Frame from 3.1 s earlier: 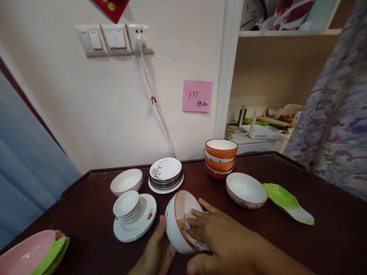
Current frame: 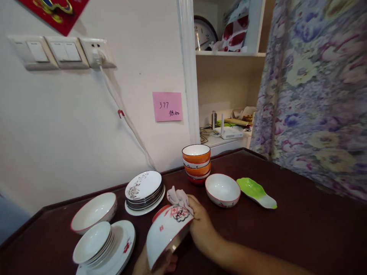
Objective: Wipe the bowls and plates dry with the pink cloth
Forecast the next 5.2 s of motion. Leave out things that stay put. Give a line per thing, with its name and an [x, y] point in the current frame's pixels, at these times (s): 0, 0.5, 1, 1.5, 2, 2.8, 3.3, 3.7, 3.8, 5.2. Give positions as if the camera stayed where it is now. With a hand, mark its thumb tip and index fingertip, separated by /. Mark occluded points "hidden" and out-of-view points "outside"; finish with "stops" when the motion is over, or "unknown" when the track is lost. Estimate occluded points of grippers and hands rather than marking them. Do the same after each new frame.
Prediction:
white floral bowl with red rim and red foot: [169, 233] [162, 239] [157, 239] [162, 236] [171, 232] [171, 230] [166, 251] [151, 238] [151, 236] [170, 231]
pink cloth: [179, 199] [175, 205] [178, 252] [178, 204] [182, 201] [182, 201] [169, 215] [177, 224] [184, 211] [188, 206]
right hand: [179, 211]/[173, 200] [177, 208]/[165, 215] [169, 231]/[168, 209] [175, 228]/[174, 202] [178, 218]/[175, 198] [176, 216]/[177, 193] [179, 210]/[162, 220] [172, 218]/[167, 219] [177, 213]/[176, 202] [183, 216]/[177, 204]

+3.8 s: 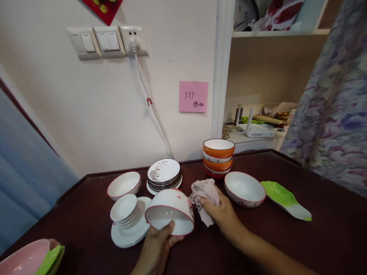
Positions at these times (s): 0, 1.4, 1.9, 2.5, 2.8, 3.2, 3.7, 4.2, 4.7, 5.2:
white floral bowl with red rim and red foot: [170, 213] [188, 213] [181, 215] [181, 214] [187, 211] [180, 213] [183, 214] [183, 213] [183, 215] [176, 209]
pink cloth: [204, 199] [208, 195] [204, 220] [203, 220] [207, 201] [203, 213] [204, 198] [204, 219] [206, 205] [191, 215]
left hand: [173, 219]/[167, 204] [187, 231]/[177, 206] [182, 231]/[174, 210] [179, 226]/[176, 207] [183, 223]/[176, 203] [178, 224]/[172, 204] [183, 222]/[180, 207] [184, 223]/[179, 206] [182, 223]/[170, 202] [180, 222]/[174, 201]
right hand: [198, 199]/[196, 189] [202, 202]/[197, 191] [194, 204]/[187, 203] [192, 204]/[188, 202] [197, 196]/[195, 191] [190, 209]/[188, 204] [198, 202]/[194, 190] [193, 207]/[191, 205] [197, 200]/[197, 189] [194, 208]/[197, 181]

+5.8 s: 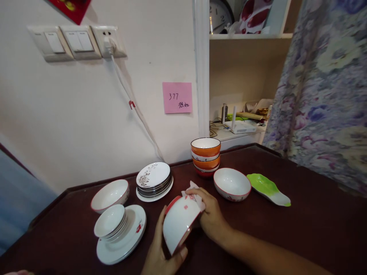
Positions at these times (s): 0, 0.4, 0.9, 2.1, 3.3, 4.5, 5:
white floral bowl with red rim and red foot: [180, 222] [181, 232] [180, 242] hidden [190, 217] [167, 228] [175, 211]
pink cloth: [194, 196] [189, 211] [185, 215] [174, 227] [198, 191] hidden [188, 190]
left hand: [183, 246]/[167, 208] [163, 269]/[173, 210] [166, 262]/[178, 221] unknown
right hand: [191, 205]/[184, 196] [188, 213]/[181, 206] [185, 227]/[177, 218] [180, 240]/[173, 240] [195, 198]/[187, 191] unknown

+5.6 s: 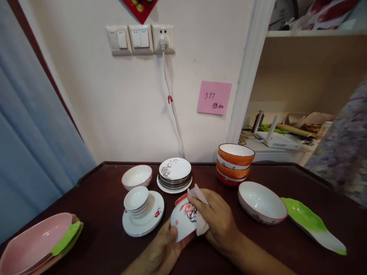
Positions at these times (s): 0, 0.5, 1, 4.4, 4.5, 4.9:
white floral bowl with red rim and red foot: [187, 216] [191, 214] [198, 206] [191, 217] [192, 218] [196, 215]
pink cloth: [199, 209] [203, 220] [213, 193] [203, 231] [203, 232] [212, 195]
left hand: [175, 225]/[184, 204] [176, 223]/[186, 209] [182, 219]/[189, 205] [172, 216]/[190, 211] [171, 217]/[190, 211] [178, 218]/[188, 205]
right hand: [201, 213]/[189, 197] [197, 202]/[194, 193] [206, 194]/[202, 186] [196, 201]/[192, 201] [197, 201]/[193, 199] [204, 198]/[201, 189]

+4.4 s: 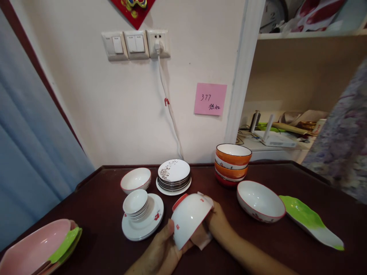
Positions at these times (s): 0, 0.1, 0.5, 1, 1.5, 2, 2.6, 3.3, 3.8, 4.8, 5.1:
white floral bowl with red rim and red foot: [190, 218] [191, 219] [196, 216] [196, 216] [195, 217] [190, 232] [190, 227] [197, 225] [192, 231] [196, 219] [196, 222]
pink cloth: [202, 232] [202, 233] [210, 196] [209, 192] [207, 205] [185, 232] [202, 238] [208, 220] [185, 237] [209, 197] [207, 213]
left hand: [171, 218]/[189, 212] [170, 219]/[189, 213] [177, 221]/[187, 206] [179, 221]/[190, 209] [177, 222]/[191, 206] [177, 227]/[188, 215] [176, 231]/[192, 224] [183, 221]/[191, 218] [174, 232]/[183, 216] [179, 223]/[189, 213] [182, 225]/[197, 216]
right hand: [195, 202]/[192, 203] [196, 202]/[192, 201] [203, 200]/[199, 190] [205, 196]/[201, 186] [206, 203]/[196, 190] [189, 233]/[178, 223] [195, 205]/[192, 200] [209, 207]/[197, 196] [186, 233]/[177, 226] [202, 198]/[200, 192] [204, 204]/[194, 193]

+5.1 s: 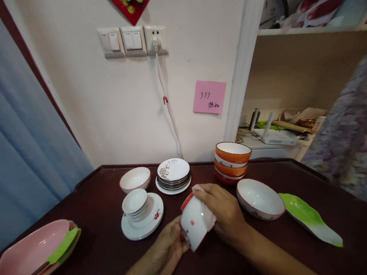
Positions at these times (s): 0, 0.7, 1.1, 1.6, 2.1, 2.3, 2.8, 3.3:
white floral bowl with red rim and red foot: [196, 221] [190, 228] [193, 220] [191, 231] [189, 228] [189, 227] [197, 216] [196, 217]
pink cloth: [206, 212] [205, 233] [206, 226] [195, 228] [205, 210] [205, 237] [213, 193] [208, 202]
left hand: [182, 224]/[196, 215] [175, 237]/[194, 221] [178, 226]/[192, 213] [177, 238]/[194, 218] [175, 236]/[194, 220] [176, 232]/[191, 222] [178, 224]/[188, 210] [175, 218]/[192, 215]
right hand: [204, 203]/[194, 192] [196, 204]/[191, 198] [199, 197]/[196, 192] [194, 219]/[184, 210] [201, 207]/[190, 195] [192, 205]/[188, 208] [207, 197]/[201, 182] [210, 199]/[197, 184]

